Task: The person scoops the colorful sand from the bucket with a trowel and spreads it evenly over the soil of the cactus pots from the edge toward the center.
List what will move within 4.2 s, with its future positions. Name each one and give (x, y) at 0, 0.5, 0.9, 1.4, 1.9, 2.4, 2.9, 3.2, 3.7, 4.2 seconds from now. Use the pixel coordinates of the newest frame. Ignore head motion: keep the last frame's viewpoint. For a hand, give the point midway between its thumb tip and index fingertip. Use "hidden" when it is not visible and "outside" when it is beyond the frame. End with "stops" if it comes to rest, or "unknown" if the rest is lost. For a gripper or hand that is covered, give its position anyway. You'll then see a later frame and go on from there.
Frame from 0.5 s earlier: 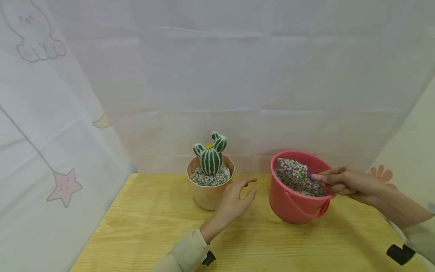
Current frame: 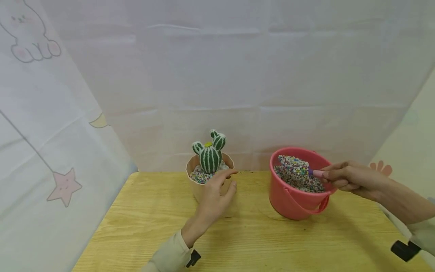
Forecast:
purple trowel with pink handle: (305, 170) (299, 169) (290, 167) (274, 164) (259, 164) (244, 165) (238, 166) (234, 166) (228, 165) (231, 160)
left hand: (231, 177) (191, 160) (181, 159) (183, 162) stops
right hand: (314, 175) (309, 175) (299, 174) (283, 171) (267, 171) (259, 170) (242, 171) (236, 173) (228, 172) (232, 167)

